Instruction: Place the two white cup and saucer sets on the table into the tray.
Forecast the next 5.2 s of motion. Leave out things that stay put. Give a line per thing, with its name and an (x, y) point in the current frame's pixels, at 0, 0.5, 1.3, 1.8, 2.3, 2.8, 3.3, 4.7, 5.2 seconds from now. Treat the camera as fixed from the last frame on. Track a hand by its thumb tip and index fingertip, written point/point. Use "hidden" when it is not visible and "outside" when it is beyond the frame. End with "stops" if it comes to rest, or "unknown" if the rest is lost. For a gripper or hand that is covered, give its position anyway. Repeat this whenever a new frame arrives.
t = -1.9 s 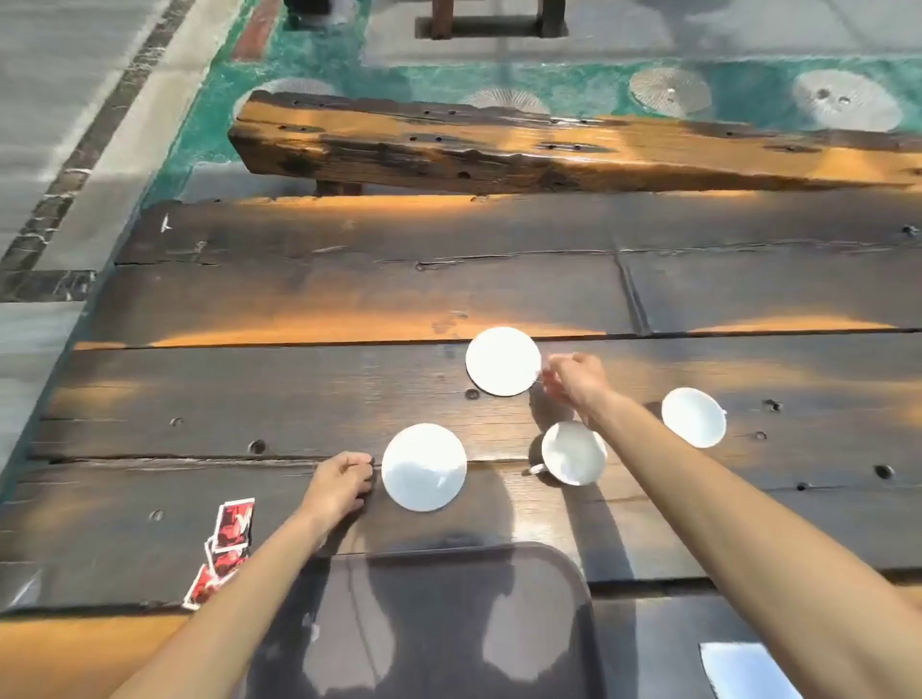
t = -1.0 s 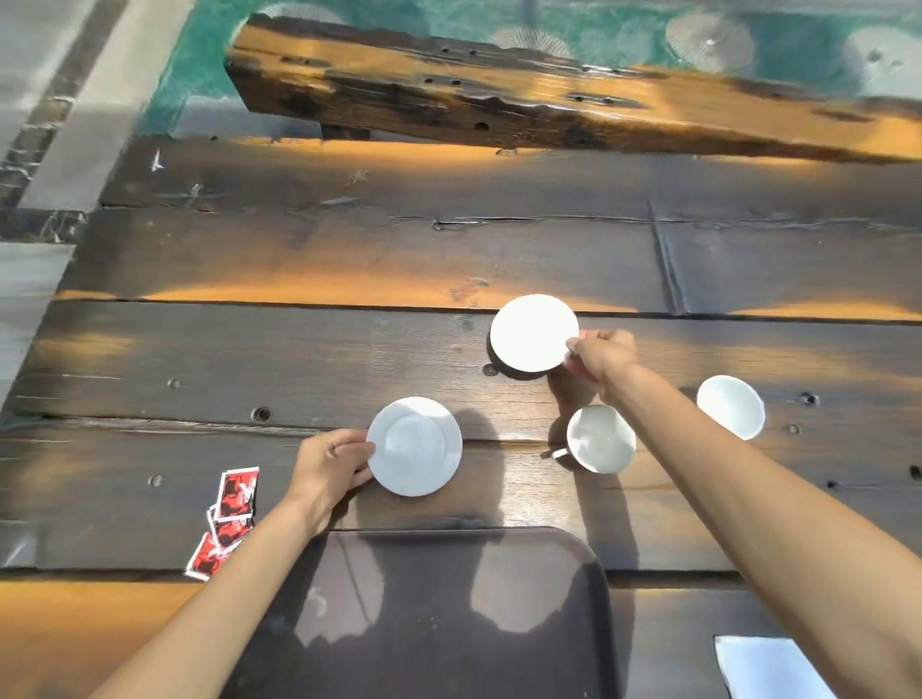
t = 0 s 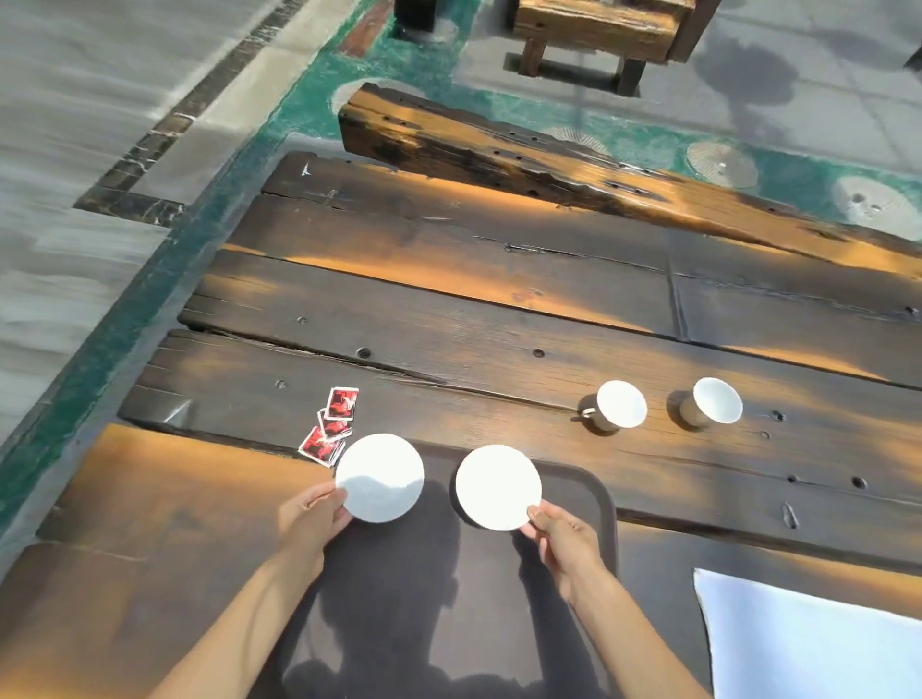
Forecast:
white saucer: (379, 477) (386, 501) stops
white saucer: (498, 487) (492, 505) stops
white cup: (618, 406) (618, 406) (618, 406) (618, 406) (617, 406) (611, 407) (586, 429) (382, 496) (382, 496)
white cup: (712, 404) (712, 404) (712, 404) (712, 404) (713, 402) (706, 408) (710, 435) (492, 493) (494, 497)
left hand: (342, 496)/(345, 488) (351, 526)/(361, 516) (433, 485)/(419, 462) (593, 448)/(565, 394) (644, 437)/(608, 380) (631, 433)/(617, 385) (613, 465)/(590, 405) (393, 536)/(377, 471) (401, 539)/(368, 456)
right hand: (527, 516)/(528, 506) (519, 533)/(522, 528) (597, 520)/(594, 505) (743, 454)/(765, 452) (707, 413)/(754, 389) (695, 424)/(727, 393) (703, 467)/(727, 413) (476, 530)/(509, 466) (481, 536)/(534, 466)

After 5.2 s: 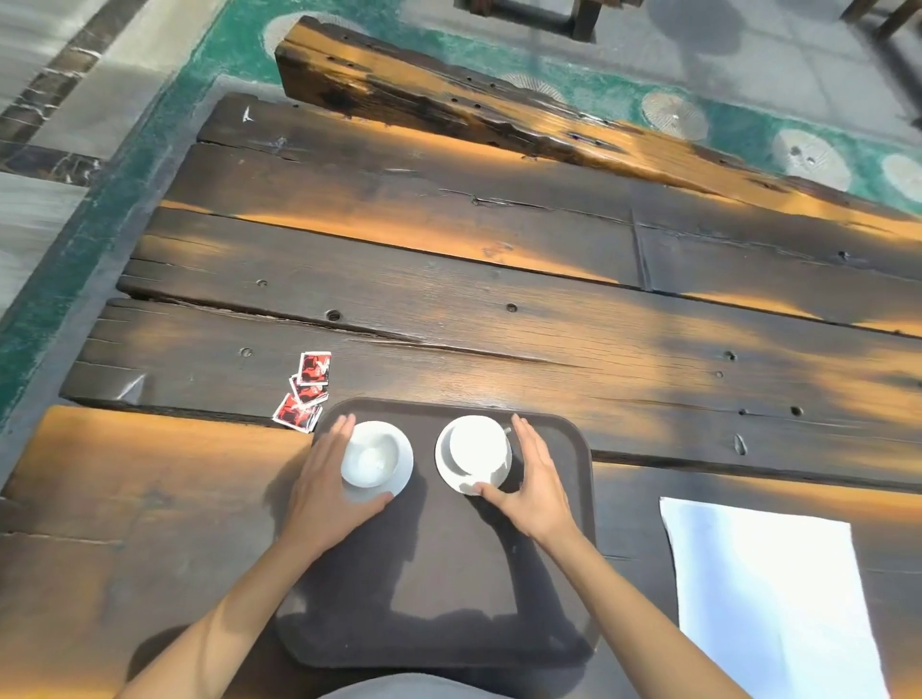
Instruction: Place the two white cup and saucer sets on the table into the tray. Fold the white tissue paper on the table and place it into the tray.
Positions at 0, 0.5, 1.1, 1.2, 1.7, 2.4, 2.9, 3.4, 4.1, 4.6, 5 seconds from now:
white tissue napkin: (768, 602) (768, 602) (768, 602) (768, 602) (752, 613) (809, 620) outside (862, 524) (759, 561) (696, 529) (677, 530)
left hand: (391, 495)/(350, 418) (487, 536)/(459, 456) (689, 551)/(680, 504) (699, 538)/(684, 496) (675, 525)/(678, 522) (717, 481)/(725, 488) (867, 356)/(874, 355) (729, 557)/(764, 560) (663, 514)/(675, 517) (618, 466)/(625, 467) (596, 458)/(600, 457)
right hand: (470, 485)/(516, 416) (591, 533)/(627, 480) (848, 575)/(833, 534) (860, 563)/(842, 522) (834, 549)/(819, 527) (905, 533)/(918, 513) outside outside (888, 529)/(877, 524) (800, 481)/(798, 481) (774, 476)/(773, 475)

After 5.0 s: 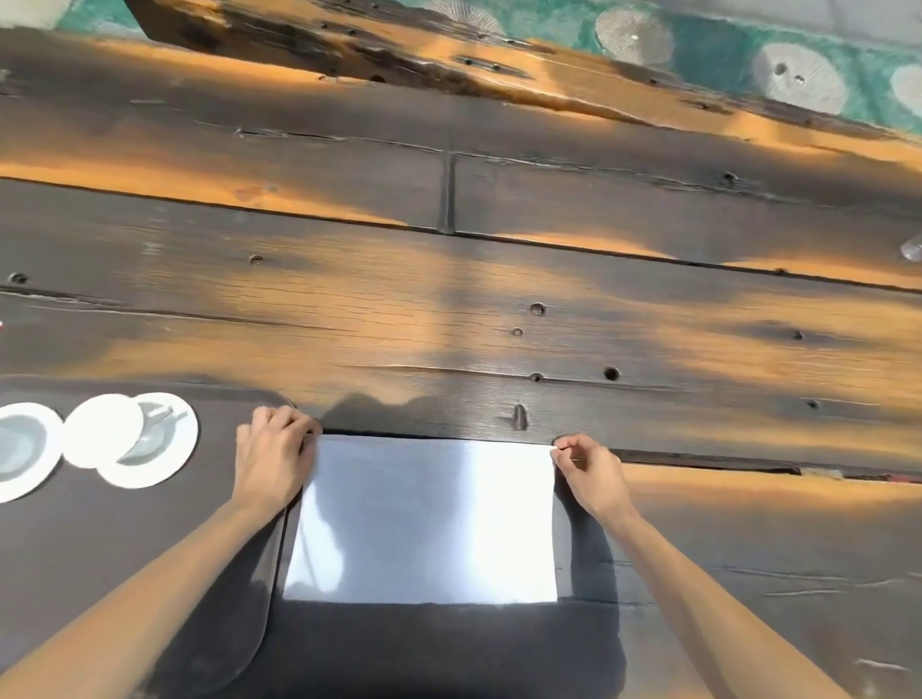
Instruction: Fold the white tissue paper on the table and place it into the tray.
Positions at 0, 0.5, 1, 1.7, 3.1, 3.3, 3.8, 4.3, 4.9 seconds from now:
white tissue napkin: (428, 520) (415, 516) (442, 534) (493, 356) (433, 478) (432, 470) (429, 476) (425, 466) (425, 466)
left hand: (304, 438)/(313, 437) (502, 506)/(513, 475) (548, 468)/(547, 468) (417, 203)/(417, 208) (354, 443)/(362, 446) (366, 417)/(368, 421) (366, 412)/(370, 391) (433, 510)/(437, 463) (393, 532)/(391, 490)
right hand: (556, 453)/(556, 452) (545, 459)/(553, 433) (539, 521)/(545, 495) (645, 287)/(633, 286) (513, 453)/(504, 440) (506, 427)/(499, 417) (495, 419)/(501, 405) (466, 498)/(463, 460) (473, 530)/(479, 483)

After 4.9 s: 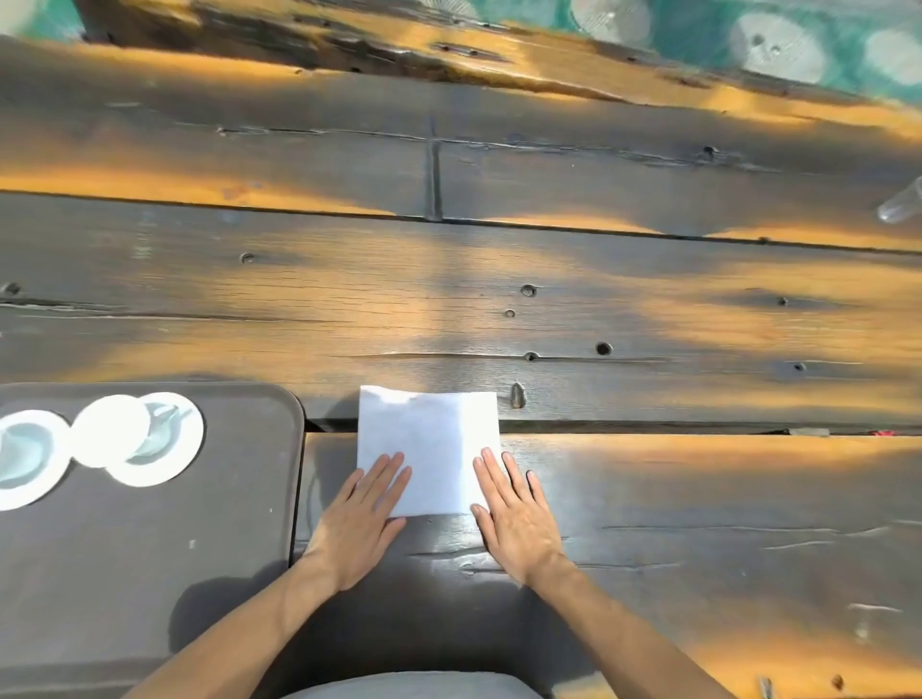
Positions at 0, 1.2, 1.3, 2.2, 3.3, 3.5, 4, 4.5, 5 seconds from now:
white tissue napkin: (428, 450) (403, 475) (401, 475) (408, 508) (418, 516) stops
left hand: (401, 511)/(397, 472) (376, 627)/(394, 590) (365, 595)/(387, 565) (350, 587)/(363, 577) (364, 502)/(355, 518) (361, 507)/(356, 513) (399, 516)/(389, 472) (398, 517)/(389, 474) (369, 527)/(357, 537)
right hand: (478, 505)/(481, 460) (480, 549)/(460, 521) (488, 544)/(468, 517) (482, 573)/(474, 567) (474, 478)/(475, 474) (476, 477)/(478, 478) (425, 511)/(429, 467) (434, 512)/(444, 464) (467, 517)/(486, 520)

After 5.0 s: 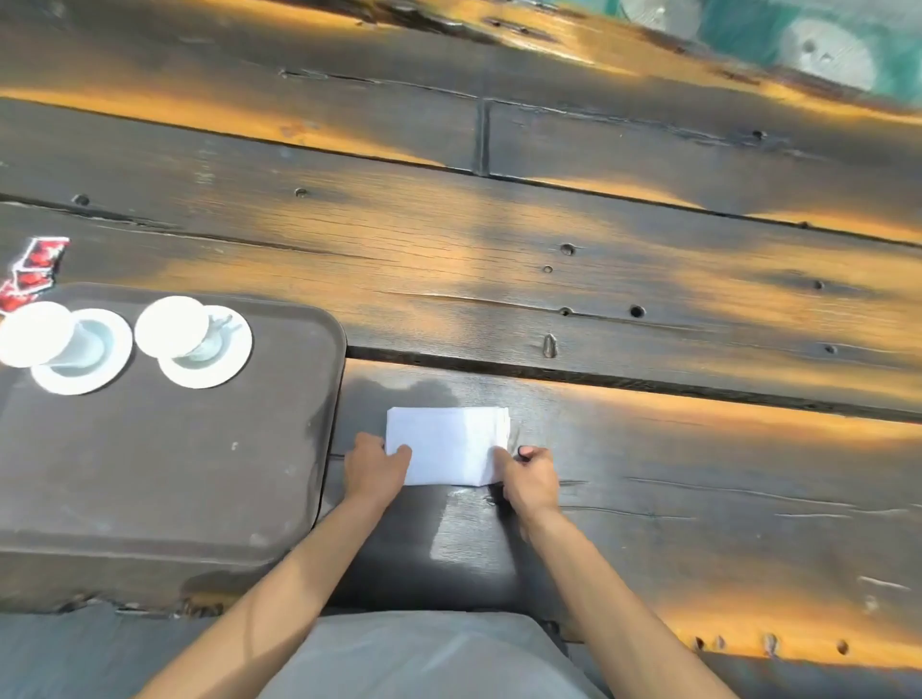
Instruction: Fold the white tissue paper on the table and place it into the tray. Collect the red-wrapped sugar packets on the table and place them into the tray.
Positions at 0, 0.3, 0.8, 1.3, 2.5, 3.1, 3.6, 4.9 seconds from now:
white tissue napkin: (447, 445) (443, 461) (258, 473) (51, 485) (75, 488) stops
red sugar packets: (33, 272) (33, 272) (33, 272) (33, 272) (33, 272) outside (1, 290) outside
left hand: (402, 449)/(390, 459) (400, 460)/(397, 462) (190, 486)/(198, 475) outside outside outside outside outside
right hand: (496, 451)/(513, 457) (502, 465)/(515, 473) (330, 469)/(339, 479) (107, 497)/(116, 500) (28, 242)/(60, 240) outside/(4, 236) (35, 277)/(54, 267) outside

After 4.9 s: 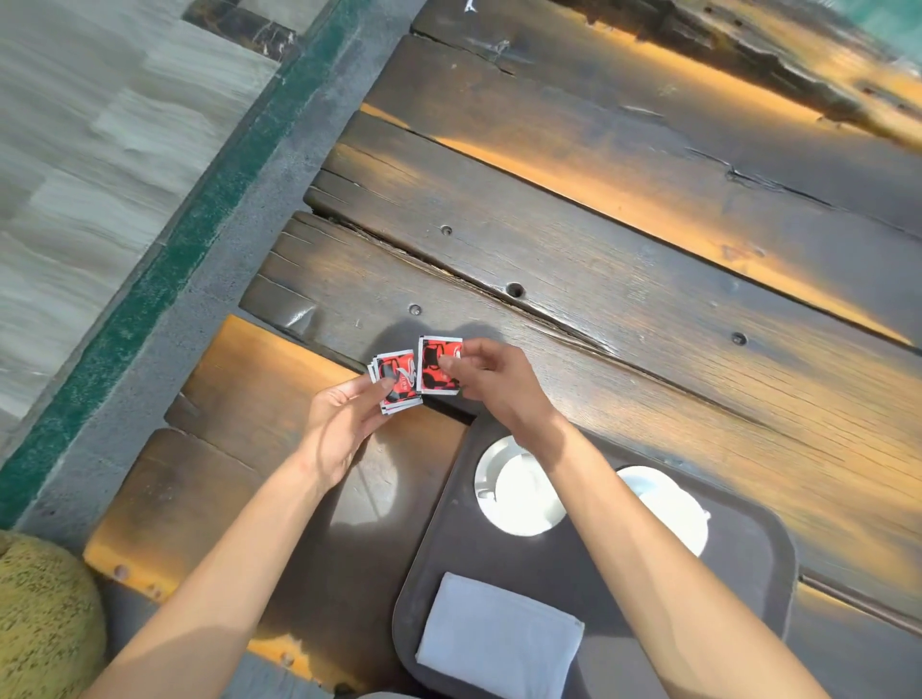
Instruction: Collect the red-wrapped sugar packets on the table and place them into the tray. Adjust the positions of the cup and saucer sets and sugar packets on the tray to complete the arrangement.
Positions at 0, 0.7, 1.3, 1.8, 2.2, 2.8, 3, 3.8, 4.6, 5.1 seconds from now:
white saucer: (650, 493) (650, 493) (650, 493) (650, 493) (650, 493) (634, 519) (667, 530) (693, 550) stops
white cup: (677, 519) (677, 519) (677, 519) (677, 519) (677, 519) (665, 522) (703, 538) (730, 558) (743, 570) (737, 567)
red sugar packets: (418, 373) (574, 630) outside stops
left hand: (393, 385)/(403, 378) (567, 637)/(570, 606) outside (657, 682)/(633, 643) (651, 534)/(634, 539) (647, 520)/(613, 505) (700, 541)/(633, 496) (710, 578)/(698, 564) (687, 522)/(719, 539) (710, 550)/(720, 548)
right hand: (446, 363)/(447, 360) (590, 647)/(590, 617) outside outside/(723, 690) (753, 572)/(730, 562) (703, 518)/(691, 503) (746, 541)/(732, 527) (762, 551)/(740, 526) (792, 593)/(758, 566) (769, 575)/(743, 574)

